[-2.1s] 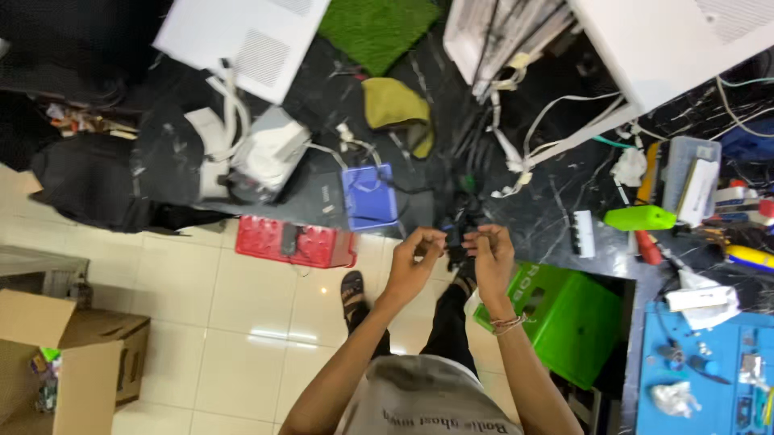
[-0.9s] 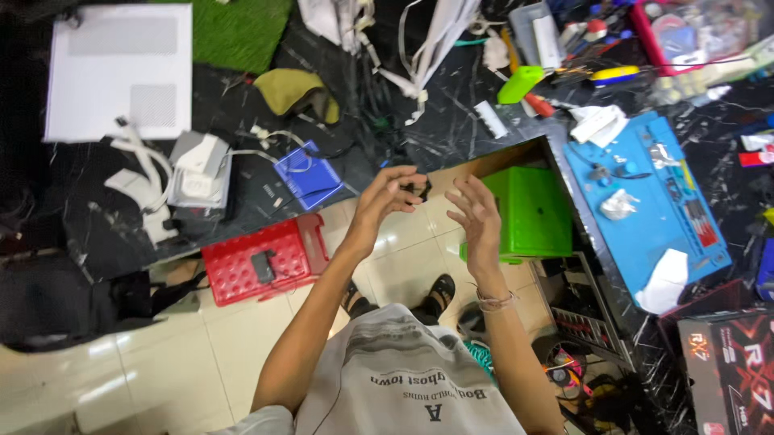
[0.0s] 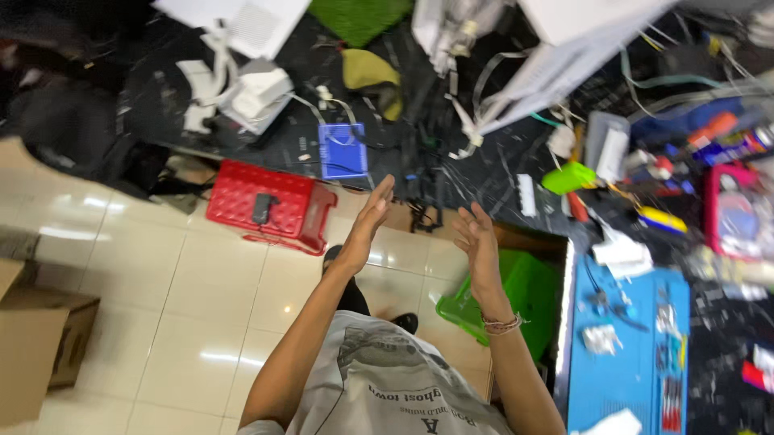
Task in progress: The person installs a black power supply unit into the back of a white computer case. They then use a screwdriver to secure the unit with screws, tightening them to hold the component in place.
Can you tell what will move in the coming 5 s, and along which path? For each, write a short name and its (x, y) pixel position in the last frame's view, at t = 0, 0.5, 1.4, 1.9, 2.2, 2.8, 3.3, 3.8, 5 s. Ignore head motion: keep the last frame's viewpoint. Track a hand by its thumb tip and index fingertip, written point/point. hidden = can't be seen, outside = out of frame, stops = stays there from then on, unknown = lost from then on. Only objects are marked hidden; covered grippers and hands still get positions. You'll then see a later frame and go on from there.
red-handled screwdriver: (577, 207) (577, 207) (577, 207) (577, 207) (577, 207) (577, 207) (574, 201) (576, 218) (486, 304)
left hand: (386, 207)/(390, 182) (272, 113)/(328, 95) (406, 138)/(412, 194) (465, 212)/(501, 264) (494, 226)/(527, 265) (554, 220)/(557, 226) (576, 184)/(579, 169) (569, 176)/(568, 153) (497, 282)/(501, 275)
right hand: (474, 231)/(475, 210) (382, 132)/(385, 113) (456, 200)/(432, 212) (514, 228)/(481, 212) (558, 262)/(518, 237) (594, 246)/(577, 237) (571, 202)/(581, 196) (579, 219)/(577, 223) (462, 309)/(472, 331)

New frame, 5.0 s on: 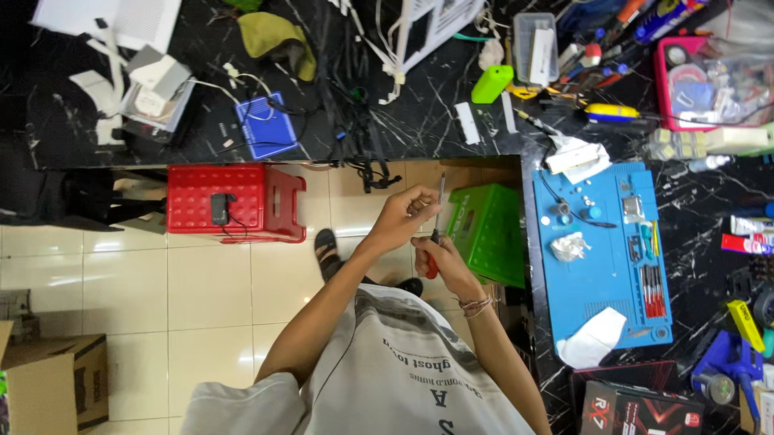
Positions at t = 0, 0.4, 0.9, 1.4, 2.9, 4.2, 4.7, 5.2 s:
red-handled screwdriver: (435, 237) (337, 215) (253, 208) (275, 209) (312, 165) (520, 213) (530, 198) (534, 197)
left hand: (436, 211)/(440, 204) (330, 191)/(331, 180) (229, 184)/(231, 177) (251, 184)/(255, 177) (288, 133)/(295, 131) (540, 204)/(542, 213) (548, 189)/(551, 201) (552, 186)/(554, 199)
right hand: (410, 247)/(424, 267) (309, 239)/(339, 249) (229, 232)/(255, 240) (253, 222)/(264, 237) (294, 171)/(299, 182) (571, 229)/(565, 230) (599, 177)/(591, 192) (610, 166)/(600, 168)

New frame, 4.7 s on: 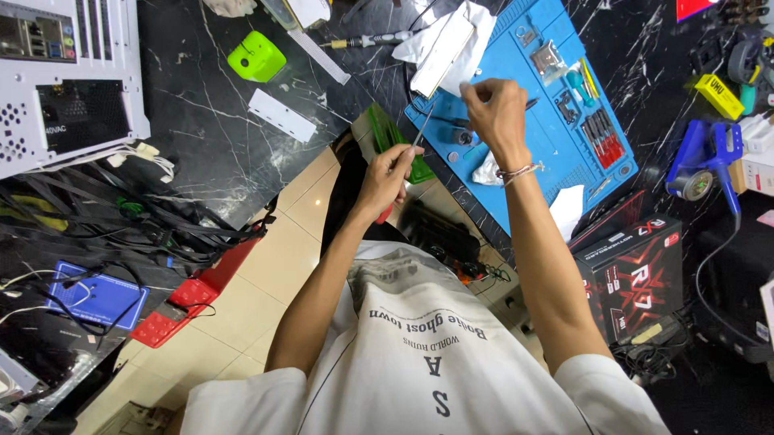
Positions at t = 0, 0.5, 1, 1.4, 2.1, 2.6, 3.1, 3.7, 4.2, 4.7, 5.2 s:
red-handled screwdriver: (400, 173) (403, 171) (389, 191) (331, 251) (426, 208) (441, 181) (444, 168) (444, 168) (424, 194) (324, 261) (135, 330)
small blue jar lid: hidden hidden hidden (473, 124) (473, 124) (478, 125) (470, 123) (464, 124) (455, 130) stops
left hand: (412, 157)/(426, 159) (413, 153)/(427, 155) (400, 183)/(410, 175) (340, 250)/(349, 235) (448, 200)/(450, 197) (460, 174)/(458, 163) (460, 165)/(462, 144) (465, 165)/(466, 144) (450, 188)/(447, 166) (327, 257)/(344, 246) (155, 326)/(143, 296)
right hand: (464, 88)/(465, 115) (469, 69)/(459, 73) (463, 153)/(465, 147) (339, 213)/(335, 211) (484, 155)/(492, 136) (484, 144)/(491, 129) (475, 145)/(478, 126) (468, 142)/(466, 124) (454, 157)/(456, 122) (327, 240)/(330, 244) (80, 324)/(79, 308)

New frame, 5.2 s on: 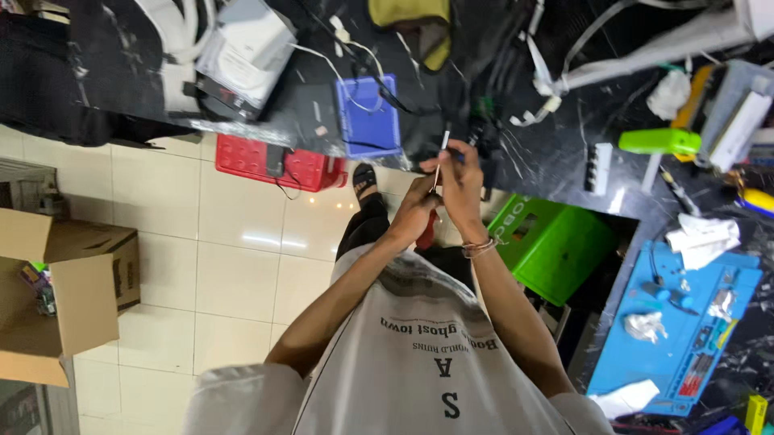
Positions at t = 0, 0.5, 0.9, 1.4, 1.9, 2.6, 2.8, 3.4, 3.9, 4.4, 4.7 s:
red-handled screwdriver: (433, 193) (420, 169) (419, 150) (408, 145) (418, 153) (406, 153) (407, 157) (439, 195) (498, 231) (596, 259) (636, 243)
small silver screw: hidden hidden hidden hidden (375, 107) (376, 113) (377, 112) (405, 126) (473, 154) (612, 182) (663, 167)
left hand: (438, 204)/(449, 180) (364, 128)/(361, 114) (369, 123)/(371, 121) (365, 117)/(367, 115) (368, 115)/(374, 108) (373, 111)/(376, 110) (374, 112)/(377, 111) (399, 122)/(405, 120) (469, 152)/(475, 152) (619, 175)/(624, 178) (675, 161)/(674, 158)
right hand: (444, 158)/(448, 149) (398, 133)/(397, 133) (407, 109)/(398, 105) (381, 116)/(379, 108) (388, 106)/(381, 109) (379, 109)/(383, 117) (385, 109)/(388, 125) (414, 138)/(407, 161) (478, 176)/(469, 191) (606, 200)/(584, 214) (652, 199)/(631, 201)

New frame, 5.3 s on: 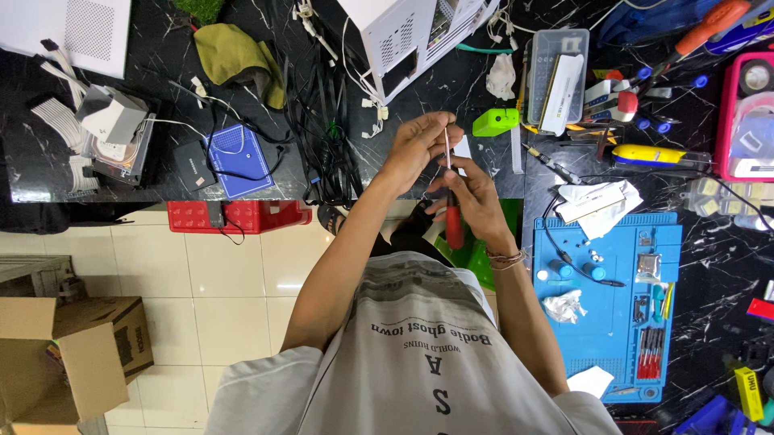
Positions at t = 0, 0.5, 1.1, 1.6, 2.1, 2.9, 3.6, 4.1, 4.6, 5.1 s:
red-handled screwdriver: (451, 198) (462, 179) (426, 164) (398, 162) (380, 153) (384, 154) (382, 155) (381, 156) (385, 155) (388, 155)
black power supply unit: (400, 73) (400, 73) (377, 68) (357, 74) (328, 72) (328, 73) (331, 73) (332, 73) (335, 82) (336, 82)
small silver screw: (445, 127) (459, 96) (413, 101) (389, 99) (374, 86) (365, 87) (362, 92) (362, 91) (369, 90) (370, 86)
left hand: (448, 118)/(458, 117) (356, 83)/(354, 79) (378, 78)/(368, 61) (359, 88)/(346, 69) (328, 93)/(314, 81) (299, 71)/(261, 9) (299, 63)/(283, 39) (307, 65)/(278, 20) (291, 80)/(293, 25) (326, 107)/(295, 42)
right hand: (450, 178)/(440, 167) (459, 171)/(445, 166) (420, 166)/(410, 163) (393, 167)/(390, 158) (374, 160)/(372, 147) (379, 163)/(376, 149) (378, 165)/(374, 151) (376, 165)/(374, 152) (380, 164)/(378, 150) (384, 165)/(387, 149)

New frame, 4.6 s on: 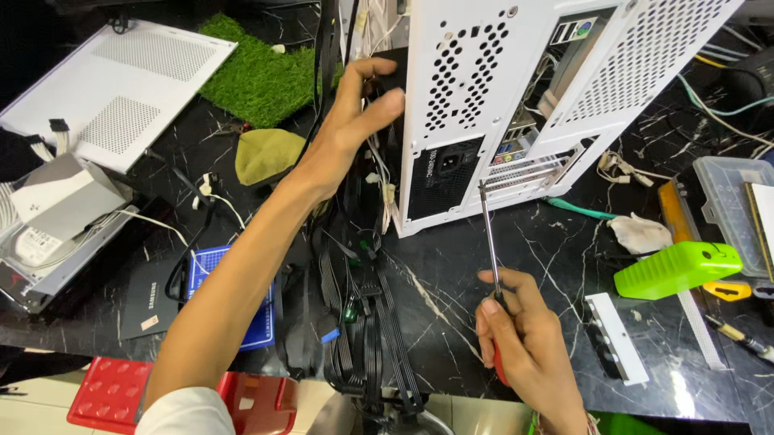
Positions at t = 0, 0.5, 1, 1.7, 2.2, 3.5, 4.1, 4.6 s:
red-handled screwdriver: (498, 294) (498, 297) (503, 288) (531, 284) (530, 279) (556, 276) (559, 270) (557, 268)
small silver screw: (481, 184) (478, 185) (478, 177) (488, 161) (482, 155) stops
left hand: (393, 108)/(394, 75) (421, 188)/(400, 82) (417, 189)/(416, 99) (419, 188)/(403, 111) (419, 186)/(399, 114) (413, 191)/(400, 116) stops
right hand: (489, 309)/(481, 284) (490, 316)/(494, 287) (501, 312)/(502, 275) (533, 309)/(528, 273) (529, 306)/(525, 267) (575, 292)/(573, 295) (563, 318)/(606, 302) (554, 302)/(587, 303)

